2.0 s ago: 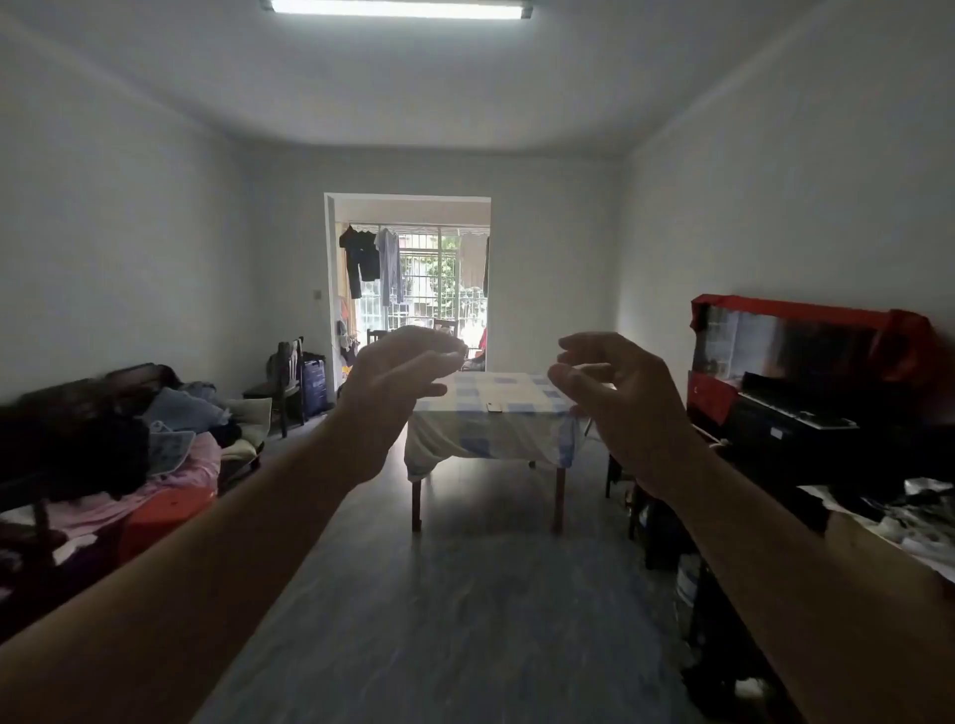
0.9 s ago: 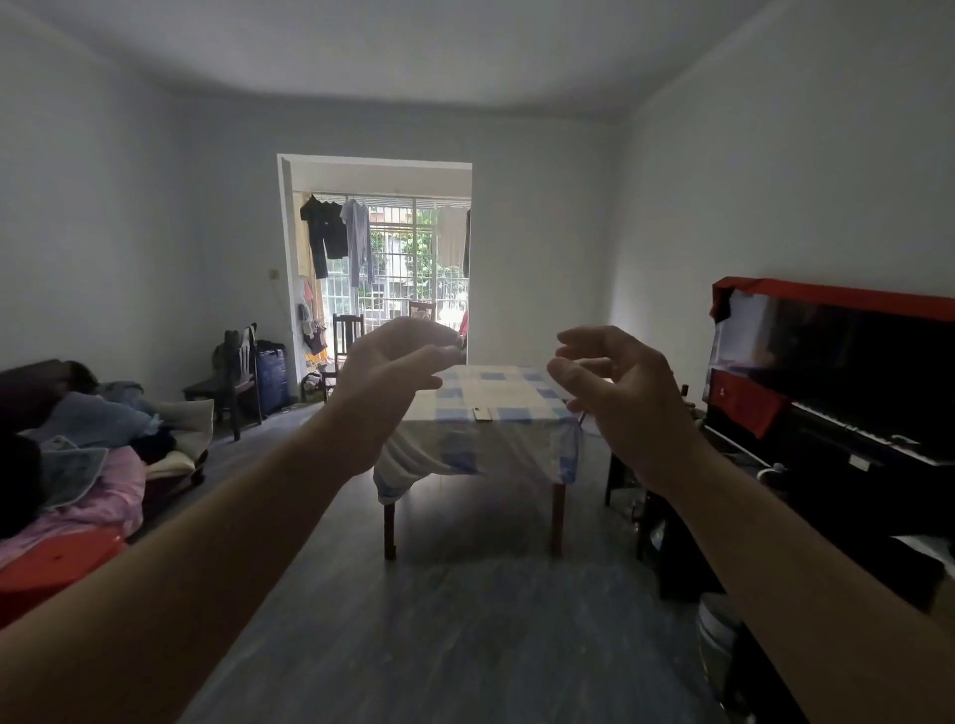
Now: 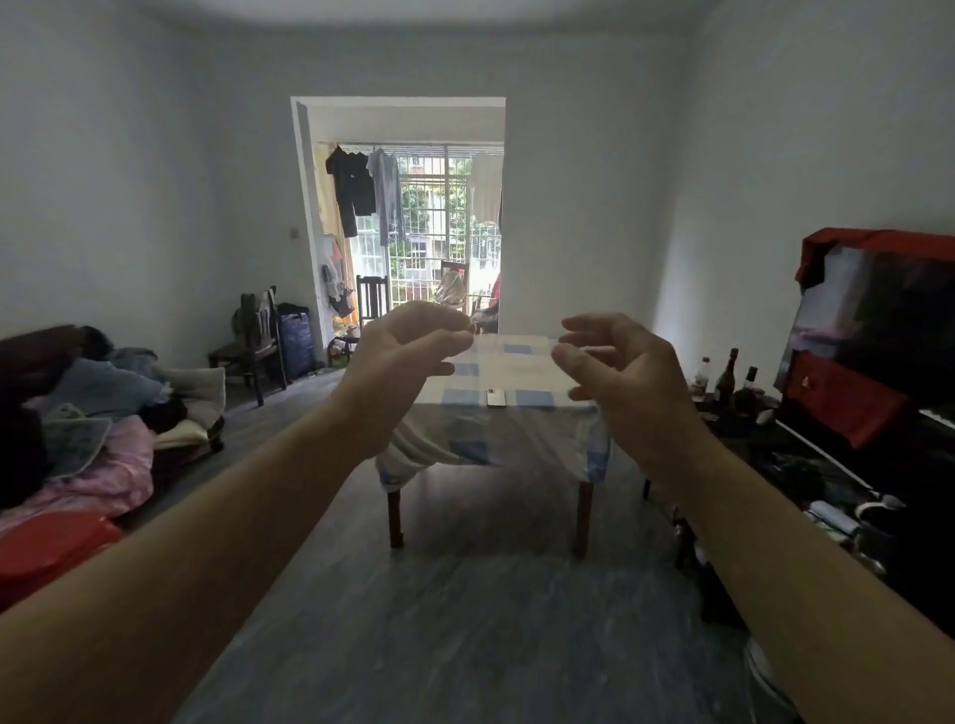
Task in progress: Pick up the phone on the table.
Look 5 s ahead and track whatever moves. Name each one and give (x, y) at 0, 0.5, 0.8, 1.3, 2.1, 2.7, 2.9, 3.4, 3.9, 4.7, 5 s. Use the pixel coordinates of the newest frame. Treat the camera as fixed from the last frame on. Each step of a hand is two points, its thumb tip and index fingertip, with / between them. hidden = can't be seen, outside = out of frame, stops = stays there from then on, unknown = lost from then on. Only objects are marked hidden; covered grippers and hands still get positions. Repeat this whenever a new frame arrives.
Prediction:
left hand: (465, 338)/(470, 330) (464, 345)/(465, 341) (443, 333)/(445, 327) (463, 333)/(466, 328) (488, 333)/(490, 329) (474, 341)/(475, 339) (476, 350)/(477, 347) (487, 367)/(489, 364) (483, 385)/(485, 383) (484, 398)/(486, 392) (485, 397)/(485, 391)
right hand: (560, 346)/(564, 324) (528, 346)/(532, 334) (501, 331)/(504, 322) (514, 336)/(516, 327) (532, 335)/(532, 328) (505, 342)/(505, 336) (505, 351)/(505, 346) (510, 368)/(511, 364) (506, 383)/(507, 381) (502, 396)/(504, 394) (502, 397)/(504, 397)

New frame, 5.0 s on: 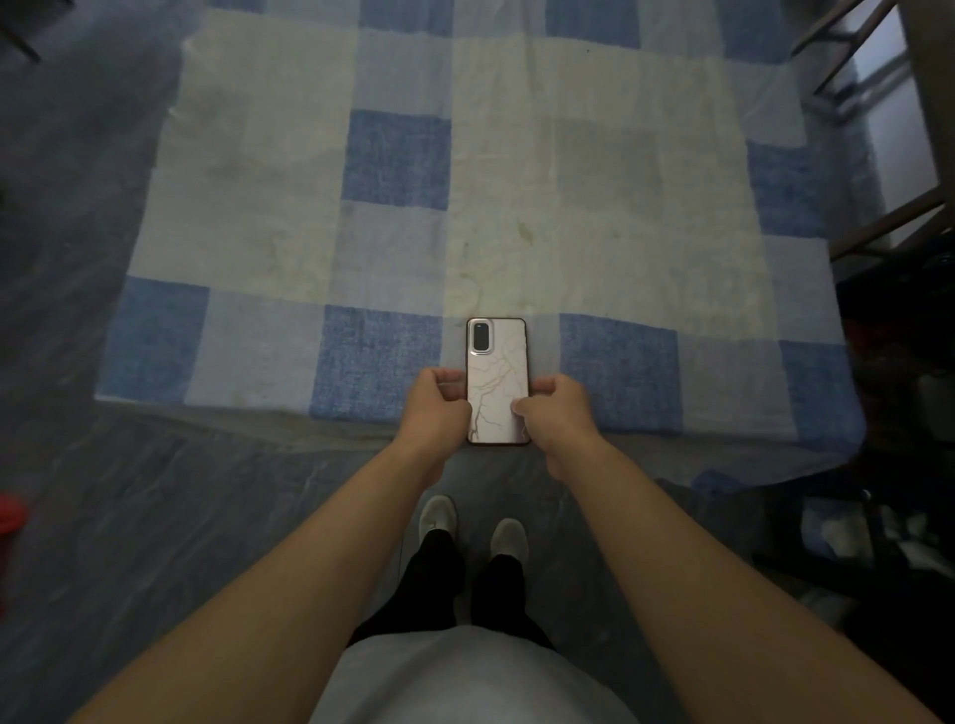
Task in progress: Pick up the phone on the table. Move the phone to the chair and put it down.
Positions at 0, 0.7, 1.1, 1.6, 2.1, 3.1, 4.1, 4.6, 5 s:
phone with crack-patterned silver case: (498, 381) (511, 372) (520, 376) (495, 398) (358, 444) outside outside outside outside
left hand: (459, 414)/(460, 381) (477, 401)/(486, 376) (484, 404)/(486, 385) (460, 431)/(466, 411) (302, 474)/(315, 466) outside outside outside outside
right hand: (518, 407)/(526, 387) (533, 404)/(536, 382) (550, 389)/(547, 392) (534, 404)/(522, 397) (395, 463)/(380, 450) outside outside outside outside

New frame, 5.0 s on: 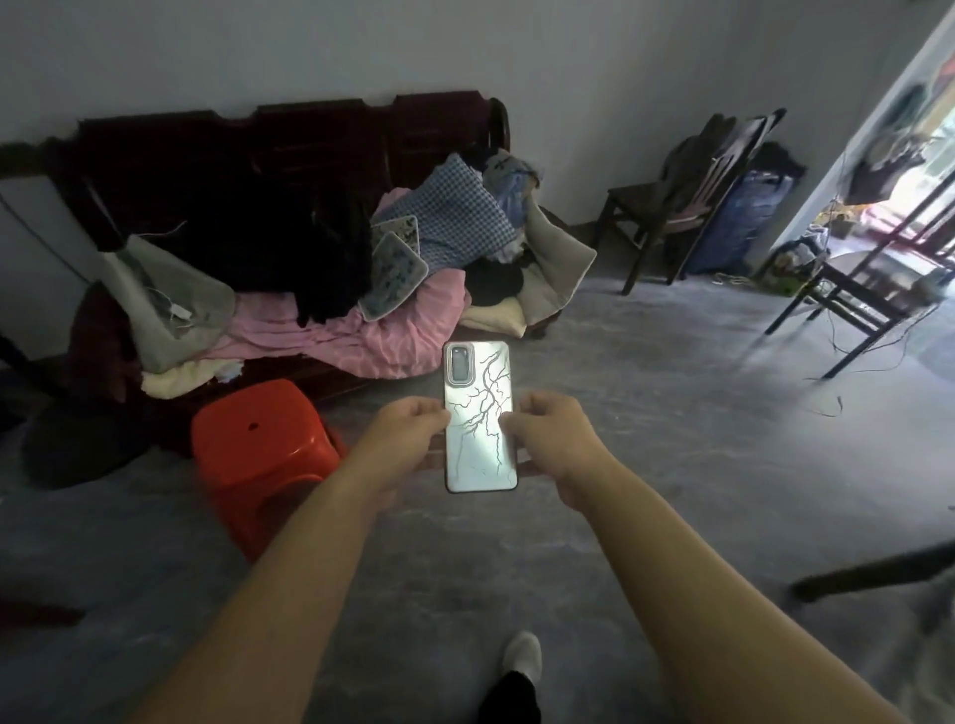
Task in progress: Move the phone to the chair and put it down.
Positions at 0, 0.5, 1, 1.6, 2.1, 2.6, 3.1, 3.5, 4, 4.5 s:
phone with crack-patterned silver case: (479, 417) (547, 317) (651, 289) (729, 253) (807, 247) (870, 228) (872, 201) (872, 191) (918, 190) (947, 191)
left hand: (443, 415)/(454, 416) (527, 313)/(527, 317) (627, 283)/(632, 285) (710, 245)/(715, 245) (791, 238)/(797, 238) (855, 218)/(859, 219) (857, 195)/(859, 198) (859, 183)/(861, 185) (903, 182)/(904, 184) (935, 183)/(932, 186)
right hand: (507, 426)/(509, 426) (574, 322)/(571, 332) (674, 298)/(664, 295) (743, 265)/(738, 259) (819, 258)/(815, 255) (882, 237)/(876, 235) (882, 209)/(878, 204) (880, 199)/(878, 196) (927, 196)/(926, 194) outside

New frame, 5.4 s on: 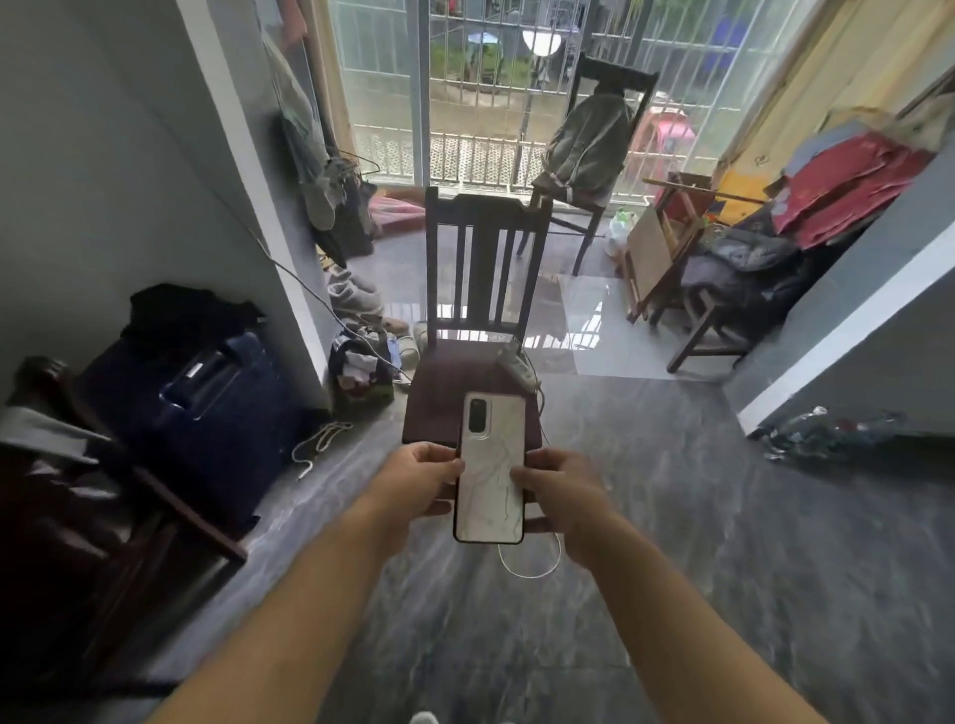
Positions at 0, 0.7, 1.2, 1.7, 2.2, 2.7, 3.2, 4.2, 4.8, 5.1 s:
phone with crack-patterned silver case: (491, 467) (515, 373) (499, 368) (471, 380) (470, 398) (466, 394) stops
left hand: (462, 464)/(460, 463) (497, 368)/(495, 364) (483, 362)/(481, 359) (454, 371)/(453, 372) (455, 391)/(457, 391) (452, 393)/(455, 389) (451, 387)/(450, 384) (453, 390)/(451, 391) stops
right hand: (512, 474)/(510, 467) (532, 375)/(530, 371) (516, 366)/(512, 366) (484, 377)/(482, 377) (481, 397)/(479, 395) (475, 392)/(474, 386) (473, 386)/(475, 381) (475, 386)/(476, 389) stops

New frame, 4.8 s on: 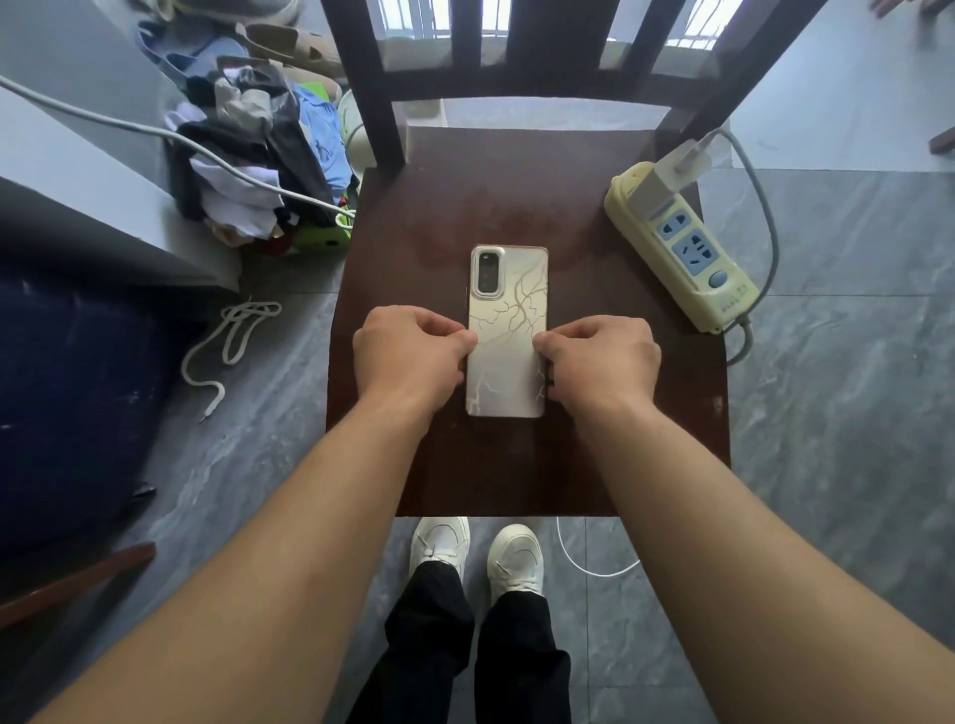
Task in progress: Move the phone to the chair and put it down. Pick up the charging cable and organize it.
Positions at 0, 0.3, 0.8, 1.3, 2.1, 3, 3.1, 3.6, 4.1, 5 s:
white charging cable: (627, 569) (627, 569) (627, 569) (661, 422) (652, 423) (648, 449) (654, 449) (684, 458) (653, 450) (643, 431)
left hand: (469, 330)/(462, 333) (470, 334)/(462, 335) (542, 346)/(545, 344) (741, 324)/(747, 301) (793, 386)/(787, 369) (784, 591)/(782, 597) (794, 584)/(786, 591) (787, 687)/(811, 658) (816, 616)/(817, 590) (777, 561)/(783, 551)
right hand: (538, 330)/(542, 346) (544, 326)/(547, 346) (710, 380)/(719, 374) (763, 309)/(741, 308) (766, 495)/(755, 509) (800, 623)/(781, 638) (799, 631)/(775, 633) (880, 632)/(871, 655) (782, 640)/(761, 628) (746, 598)/(737, 613)

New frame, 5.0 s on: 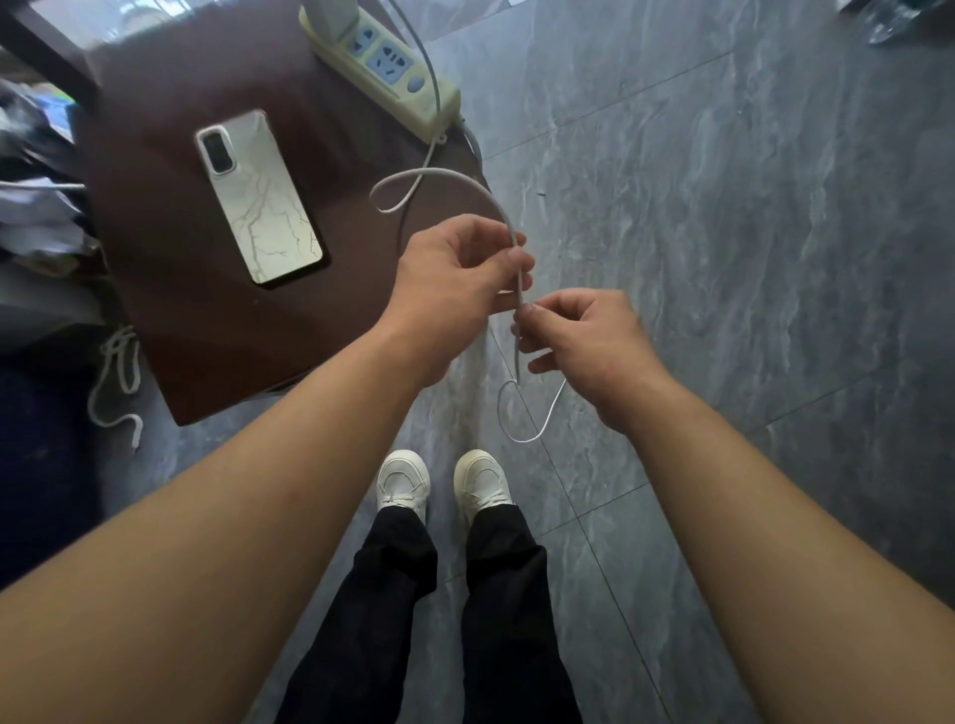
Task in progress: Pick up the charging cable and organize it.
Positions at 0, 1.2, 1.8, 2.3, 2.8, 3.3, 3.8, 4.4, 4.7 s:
white charging cable: (519, 276) (589, 263) (560, 251) (612, 217) (618, 213) (584, 241) (591, 253) (556, 262) (548, 269)
left hand: (517, 260)/(518, 250) (519, 298)/(531, 286) (535, 311)/(549, 320) (526, 320)/(537, 314) (527, 333)/(532, 325) (519, 315)/(525, 305) (494, 311)/(496, 298) (471, 317)/(472, 305) (467, 309)/(473, 298)
right hand: (521, 309)/(515, 323) (561, 278)/(548, 292) (554, 276)/(543, 289) (580, 248)/(580, 259) (586, 239)/(591, 249) (530, 282)/(529, 297) (601, 239)/(593, 251) (588, 231)/(580, 245) (492, 263)/(483, 289)

